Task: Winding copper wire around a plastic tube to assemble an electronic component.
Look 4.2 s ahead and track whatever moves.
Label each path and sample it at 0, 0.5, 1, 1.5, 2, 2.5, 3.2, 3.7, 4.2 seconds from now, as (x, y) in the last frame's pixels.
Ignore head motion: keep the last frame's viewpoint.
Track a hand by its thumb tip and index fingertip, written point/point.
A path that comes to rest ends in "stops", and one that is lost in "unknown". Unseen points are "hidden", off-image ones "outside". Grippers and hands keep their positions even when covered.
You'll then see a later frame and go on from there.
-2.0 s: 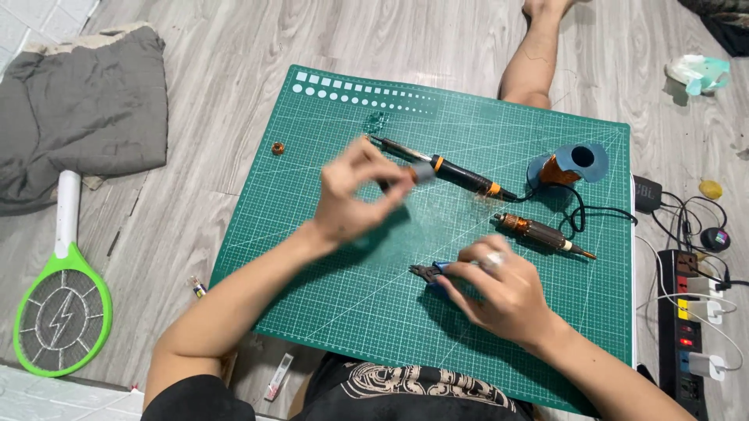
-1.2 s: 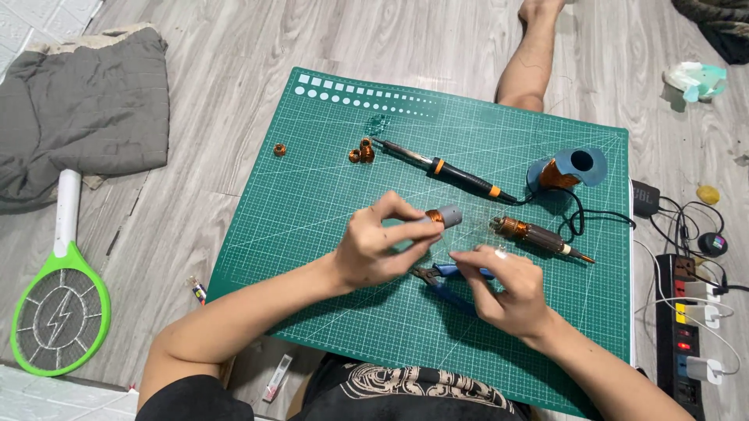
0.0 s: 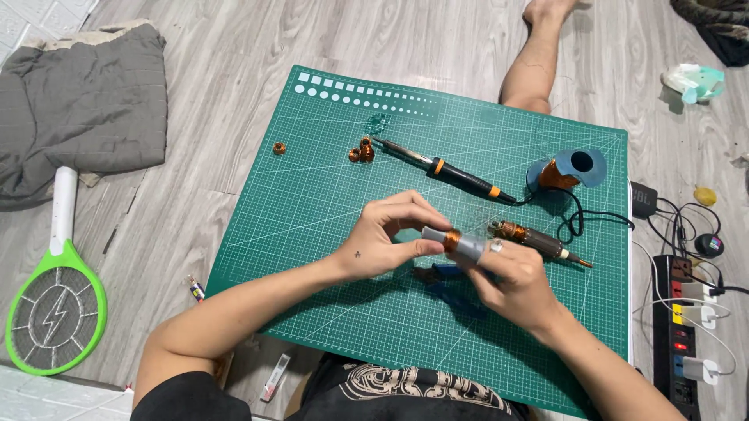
gray plastic tube with copper winding: (453, 242) (453, 247) (453, 253) (442, 220) (454, 252) (452, 247) (428, 212) (408, 197) (415, 204)
brown screwdriver wrapped with copper wire: (538, 242) (538, 242) (538, 242) (538, 242) (538, 242) (538, 242) (515, 257) (508, 233) (485, 240)
loose thin copper wire: (477, 228) (469, 236) (478, 230) (470, 237) hidden hidden (471, 231) (471, 231) (456, 225)
left hand: (436, 245)/(444, 224) (438, 246)/(450, 225) (437, 250)/(450, 218) (441, 245)/(446, 226) (440, 240)/(459, 228) (444, 266)/(454, 237) (433, 208)/(444, 217) (430, 203)/(430, 193) (438, 216)/(434, 202)
right hand: (464, 266)/(453, 250) (459, 260)/(457, 251) (466, 262)/(459, 241) (454, 257)/(451, 242) (464, 254)/(457, 238) (461, 254)/(459, 240) (497, 285)/(503, 234) (497, 247)/(496, 225) (471, 258)/(465, 227)

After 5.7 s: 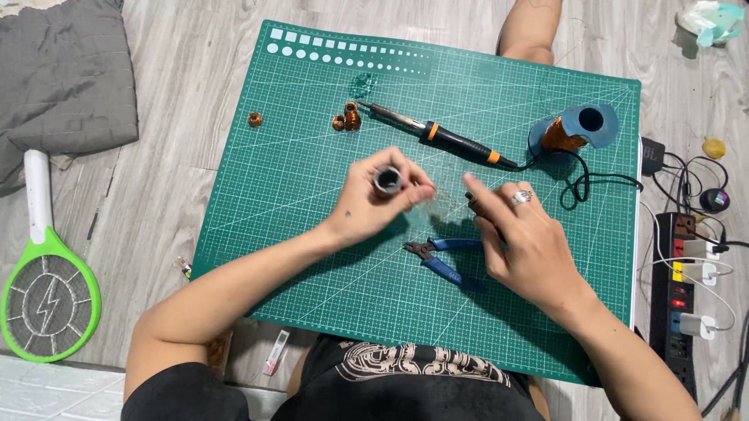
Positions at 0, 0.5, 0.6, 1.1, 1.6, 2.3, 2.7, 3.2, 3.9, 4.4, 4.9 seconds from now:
gray plastic tube with copper winding: (386, 184) (377, 171) (379, 170) (367, 151) (375, 171) (371, 157) (374, 159) (391, 189) (395, 208) (407, 213) (443, 217)
brown screwdriver wrapped with copper wire: (489, 215) (485, 221) (483, 225) (479, 230) (499, 216) (503, 212) (504, 214) (497, 208) (483, 207) (468, 195) (468, 195)
loose thin copper wire: (444, 202) (435, 194) (435, 195) (425, 195) (435, 200) (440, 188) (440, 188) (442, 193) (443, 192) (445, 191) (449, 191)
left hand: (430, 197)/(410, 191) (417, 175)/(399, 174) (418, 173)/(398, 172) (408, 155)/(393, 160) (419, 175)/(396, 178) (412, 164)/(388, 166) (412, 167)/(390, 167) (424, 204)/(399, 193) (429, 204)/(406, 199) (436, 213)/(418, 206) (434, 230)/(436, 197)
right hand: (482, 219)/(469, 173) (463, 228)/(475, 189) (460, 233)/(472, 192) (457, 242)/(459, 217) (475, 223)/(477, 204) (481, 215)/(481, 194) (482, 215)/(482, 194) (480, 210)/(478, 192) (468, 215)/(474, 200) (434, 239)/(449, 208) (455, 239)/(473, 224)

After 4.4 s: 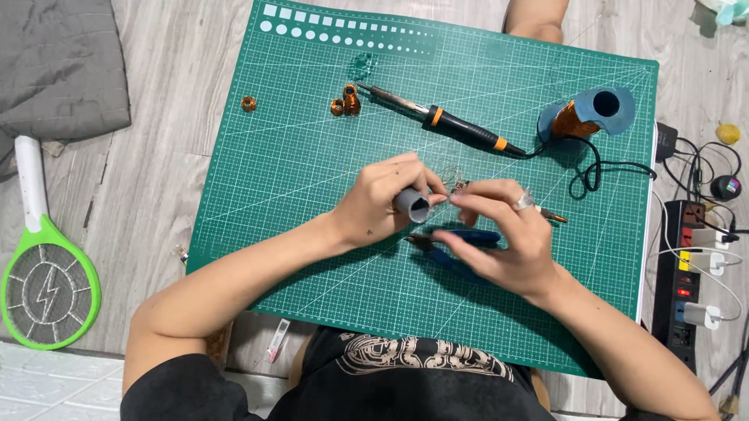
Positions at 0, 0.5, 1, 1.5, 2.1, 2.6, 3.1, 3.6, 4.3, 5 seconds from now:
gray plastic tube with copper winding: (411, 205) (449, 209) (506, 207) (525, 228) (531, 219) (513, 225) (497, 230) (495, 232) (525, 203) (512, 204)
loose thin copper wire: (452, 181) (456, 181) (460, 187) (455, 195) (457, 193) (459, 189) (457, 190) (459, 192) (461, 199) (458, 192)
left hand: (441, 205)/(422, 197) (439, 222)/(442, 188) (444, 217)/(459, 198) (447, 203)/(455, 191) (449, 205)/(458, 190) (447, 198)/(452, 191) (448, 198)/(453, 194) (453, 209)/(458, 194) (450, 206)/(450, 202) (446, 197)/(451, 195)
right hand: (439, 231)/(456, 199) (461, 232)/(480, 216) (501, 231)/(492, 202) (487, 223)/(491, 209) (498, 204)/(500, 197) (485, 209)/(488, 197) (479, 209)/(472, 201) (476, 214)/(468, 196) (477, 207)/(479, 193) (478, 204)/(486, 196)

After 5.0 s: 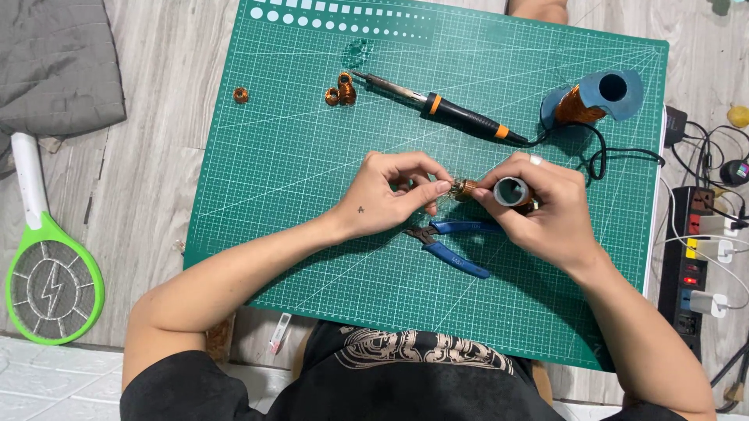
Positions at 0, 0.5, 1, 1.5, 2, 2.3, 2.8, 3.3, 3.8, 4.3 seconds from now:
gray plastic tube with copper winding: (513, 194) (511, 190) (509, 189) (521, 197) (566, 168) (551, 180) (555, 173) (580, 165) (549, 183) (490, 217)
loose thin copper wire: (456, 182) (457, 181) (457, 181) (457, 174) (442, 140) (459, 164) (429, 146) (425, 141) (432, 150) (432, 177)
left hand: (444, 188)/(450, 185) (448, 195)/(453, 189) (445, 192)/(450, 185) (427, 182)/(440, 164) (350, 107)/(346, 104) (430, 196)/(444, 116) (348, 127)/(355, 130) (313, 124)/(330, 123) (270, 70)/(244, 28) (380, 116)/(371, 112)
right hand: (478, 195)/(486, 186) (476, 186)/(484, 181) (471, 196)/(473, 186) (480, 196)/(482, 187) (531, 157)/(533, 157) (511, 168)/(514, 166) (522, 161)/(524, 157) (542, 148)/(546, 152) (519, 171)/(518, 167) (468, 206)/(466, 195)

